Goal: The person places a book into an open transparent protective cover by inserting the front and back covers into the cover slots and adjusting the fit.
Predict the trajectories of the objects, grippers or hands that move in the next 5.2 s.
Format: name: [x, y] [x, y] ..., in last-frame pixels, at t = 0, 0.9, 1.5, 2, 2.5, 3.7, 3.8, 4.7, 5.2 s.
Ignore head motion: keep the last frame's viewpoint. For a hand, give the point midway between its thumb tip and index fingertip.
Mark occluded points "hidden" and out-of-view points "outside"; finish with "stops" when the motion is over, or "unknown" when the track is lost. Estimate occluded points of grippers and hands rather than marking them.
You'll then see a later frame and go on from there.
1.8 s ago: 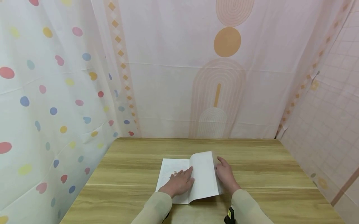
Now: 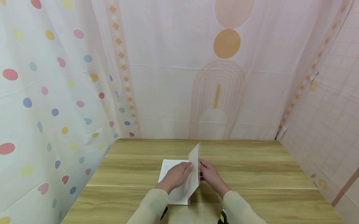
pink paperback book: [182, 180] [177, 182] [176, 180] stops
left hand: [185, 163] [183, 157] [170, 155] [162, 159] [157, 166] [156, 175] [156, 175] [164, 178] [172, 178]
right hand: [187, 160] [180, 170] [181, 175] [180, 181] [179, 184] [178, 187] [178, 188] [187, 181] [194, 178]

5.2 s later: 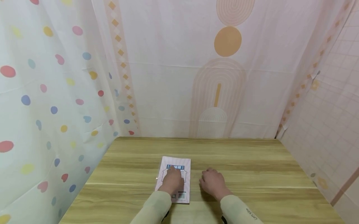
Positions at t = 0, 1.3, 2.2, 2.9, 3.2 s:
pink paperback book: [174, 179] [171, 174] [181, 177] [193, 169] [196, 167]
left hand: [172, 176] [173, 172] [176, 165] [178, 157] [178, 156]
right hand: [194, 177] [196, 173] [195, 173] [192, 167] [200, 161]

